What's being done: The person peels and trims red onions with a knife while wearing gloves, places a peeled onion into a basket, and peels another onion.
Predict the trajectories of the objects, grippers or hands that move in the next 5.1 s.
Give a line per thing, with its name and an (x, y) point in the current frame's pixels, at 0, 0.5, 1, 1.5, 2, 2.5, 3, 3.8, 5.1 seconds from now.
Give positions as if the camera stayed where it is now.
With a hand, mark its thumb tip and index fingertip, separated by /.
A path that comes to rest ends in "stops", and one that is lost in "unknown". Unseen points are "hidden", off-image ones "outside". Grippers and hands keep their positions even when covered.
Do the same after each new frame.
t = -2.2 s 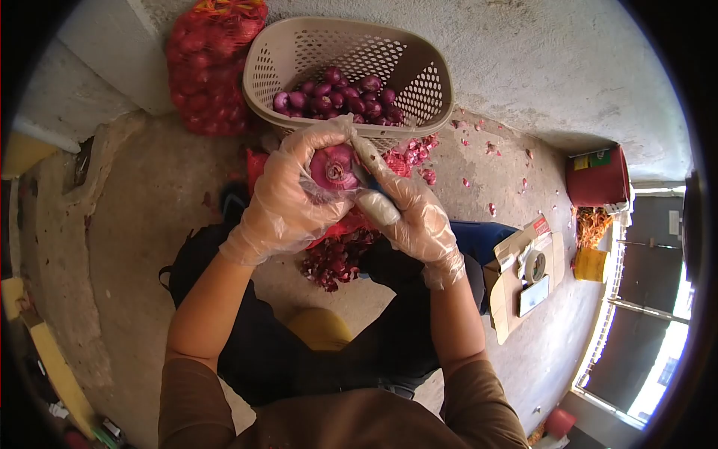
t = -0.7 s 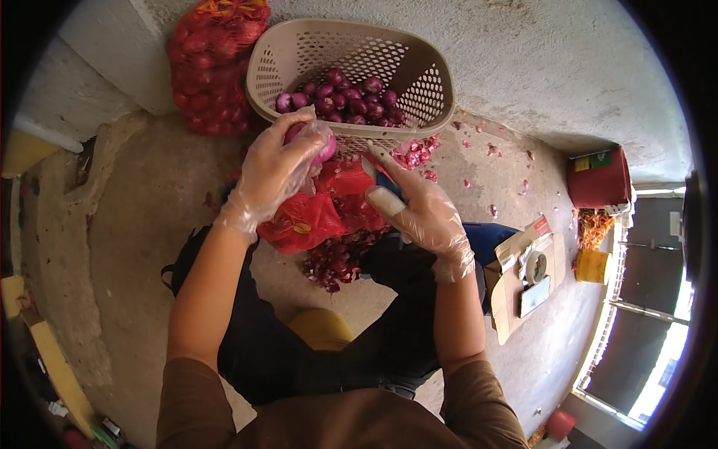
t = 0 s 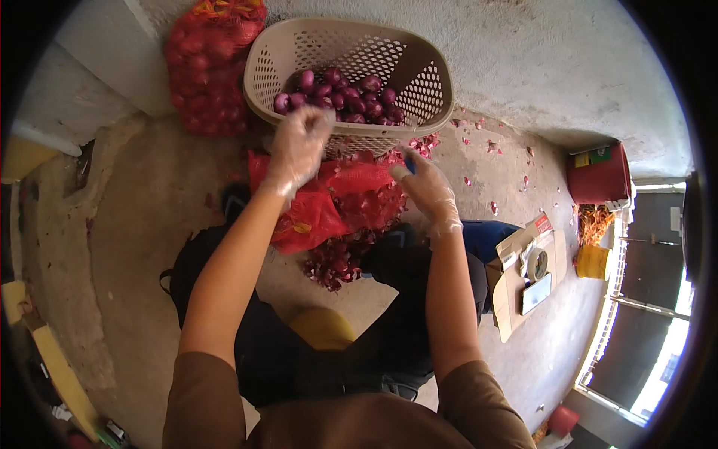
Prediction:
small blue-handled knife: (408, 162) (393, 173) (349, 164) (251, 244) (238, 258) hidden hidden (384, 183) (328, 191)
nearly empty red mesh bag: (329, 202) (311, 191) (297, 201) (275, 211) (276, 213) (252, 226) (268, 226) (290, 233) (279, 232)
left hand: (334, 118)/(331, 118) (358, 237)/(351, 234) (342, 205)/(344, 205) (308, 204)/(316, 205) (306, 200)/(313, 199) (309, 167)/(317, 166) (320, 189)/(325, 182) (333, 213)/(332, 195) (340, 213)/(338, 195)
right hand: (394, 170)/(411, 148) (372, 189)/(418, 161) (334, 178)/(348, 141) (241, 275)/(225, 214) (234, 287)/(220, 235) (354, 177)/(356, 175) (369, 182)/(347, 171) (369, 174)/(366, 177) (302, 213)/(299, 197)

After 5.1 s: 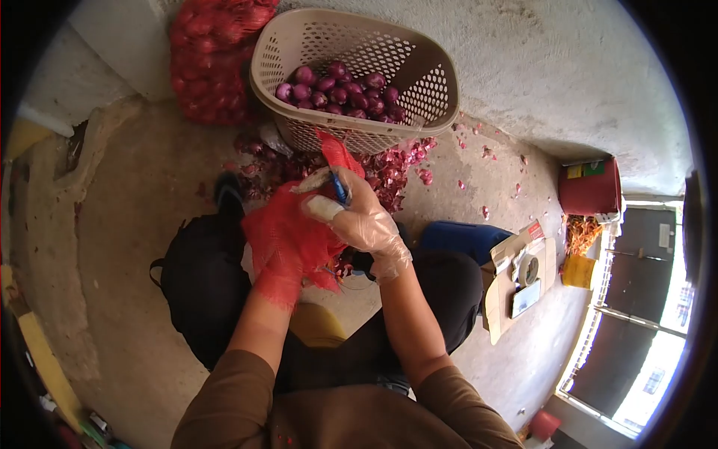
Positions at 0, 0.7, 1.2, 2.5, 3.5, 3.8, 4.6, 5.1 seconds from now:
small blue-handled knife: (338, 185) (385, 165) (395, 180) (364, 148) hidden hidden hidden hidden
nearly empty red mesh bag: (295, 224) (316, 214) (325, 212) (338, 238) stops
red onion with dry skin: hidden hidden hidden (314, 157) (339, 164) (343, 163) (349, 159) (340, 163)
left hand: (346, 208)/(343, 190) (322, 196)/(332, 195) (292, 197)/(303, 196) (308, 128)/(325, 134) (331, 131)/(350, 141) (332, 118)/(359, 125) (351, 145)/(357, 135) (333, 125)/(348, 152)
right hand: (310, 206)/(307, 189) (359, 176)/(356, 167) (384, 185)/(389, 184) (350, 158)/(350, 145) (357, 174)/(358, 147) (364, 172)/(357, 145) (373, 169)/(367, 134) (355, 177)/(361, 137)

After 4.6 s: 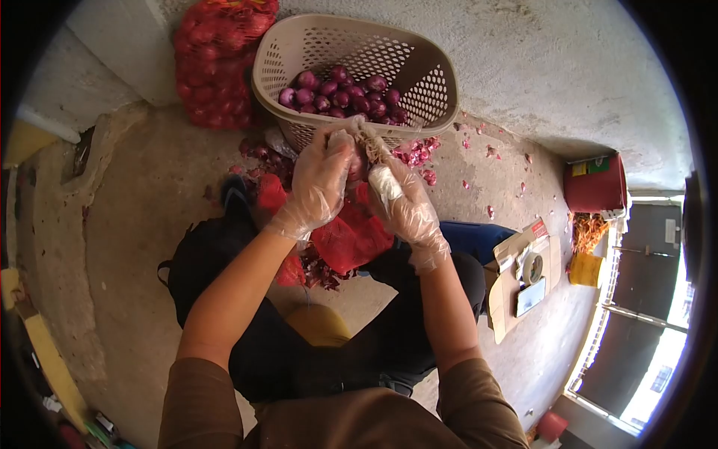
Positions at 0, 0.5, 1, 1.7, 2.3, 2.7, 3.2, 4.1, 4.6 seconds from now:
red onion with dry skin: (348, 161) (339, 165) (344, 167) (342, 165) (336, 165) (346, 167) (337, 168) (343, 186) (351, 150)
left hand: (349, 147)/(355, 137) (332, 129)/(347, 154) (342, 141)/(351, 137) (335, 143)/(343, 146) (335, 137)/(347, 137) (348, 154)/(353, 139) (329, 124)/(348, 148) (332, 124)/(358, 150) (343, 139)/(359, 123)
right hand: (370, 170)/(364, 136) (354, 178)/(359, 139) (361, 175)/(362, 142) (359, 177)/(357, 142) (361, 189)/(375, 133) (365, 182)/(362, 146) (363, 178)/(358, 146) (377, 179)/(372, 146) (410, 152)/(388, 140)

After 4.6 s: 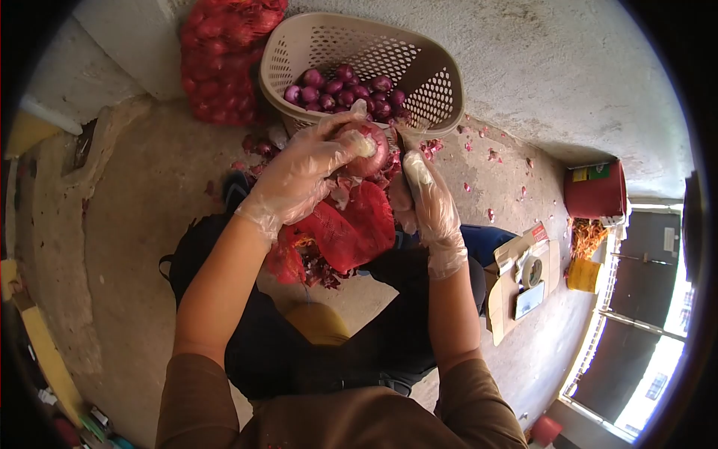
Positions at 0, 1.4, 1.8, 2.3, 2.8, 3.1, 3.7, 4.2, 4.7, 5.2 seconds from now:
small blue-handled knife: hidden (375, 173) (380, 163) (385, 162) (389, 160) (382, 167) (377, 168) (373, 176) (384, 164) (420, 160)
red onion with dry skin: (360, 149) (355, 150) (357, 160) (357, 166) (361, 167) (358, 162) (353, 169) (348, 177) (358, 167) (372, 163)
left hand: (354, 138)/(368, 123) (341, 126)/(368, 118) (341, 138)/(364, 130) (351, 140)/(371, 142) (345, 149)/(368, 144) (353, 147)/(363, 134) (361, 159)/(364, 142) (349, 131)/(364, 151) (367, 144)/(363, 141) (349, 134)/(381, 132)
right hand: (419, 154)/(396, 141) (368, 184)/(392, 125) (373, 178)/(377, 135) (381, 174)/(375, 142) (396, 171)/(385, 137) (378, 182)/(379, 139) (371, 185)/(376, 136) (369, 188)/(372, 140) (376, 180)/(377, 143) (418, 172)/(405, 143)

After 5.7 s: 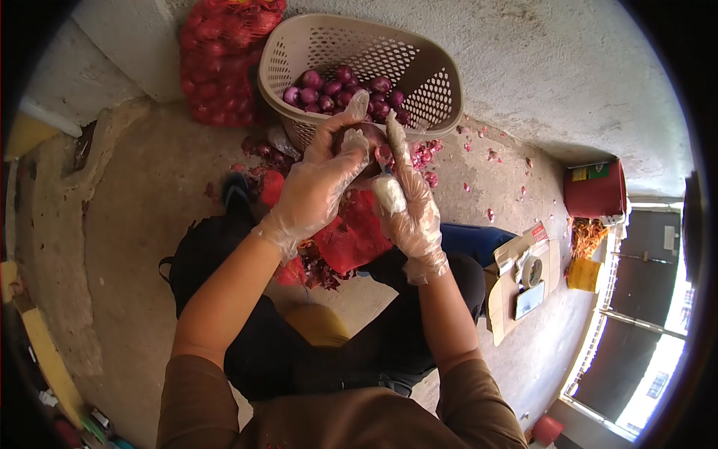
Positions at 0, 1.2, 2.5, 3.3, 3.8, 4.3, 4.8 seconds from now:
red onion with dry skin: (360, 152) (358, 145) (364, 156) (346, 133) (360, 137) (362, 143) (351, 154)
left hand: (353, 152)/(357, 116) (361, 155)/(353, 116) (368, 169)/(374, 113) (340, 124)/(345, 109) (356, 152)/(357, 95) (355, 151)/(362, 105) (321, 130)/(358, 123)
right hand: (378, 180)/(393, 129) (376, 184)/(397, 127) (407, 167)/(410, 125) (409, 163)/(413, 137) (389, 183)/(405, 129) (387, 187)/(398, 130) (383, 199)/(393, 134)

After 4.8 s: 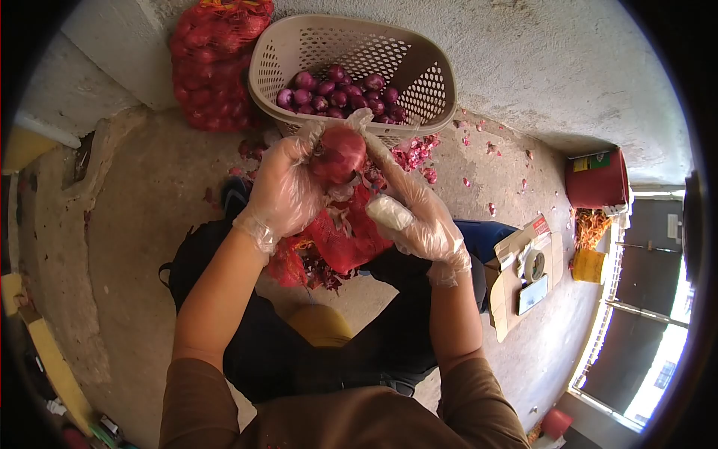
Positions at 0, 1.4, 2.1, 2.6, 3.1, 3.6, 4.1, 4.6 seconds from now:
left hand: (304, 132)/(344, 123) (338, 138)/(353, 114) (332, 146)/(343, 111) (336, 144)/(339, 107) (326, 145)/(336, 112) (305, 138)/(331, 106) (340, 159)/(336, 114) (315, 139)/(336, 112)
right hand: (370, 198)/(379, 132) (370, 186)/(372, 131) (381, 179)/(396, 130) (372, 178)/(376, 126) (388, 164)/(391, 123) (385, 180)/(402, 120) (375, 189)/(382, 128) (373, 174)/(366, 142)

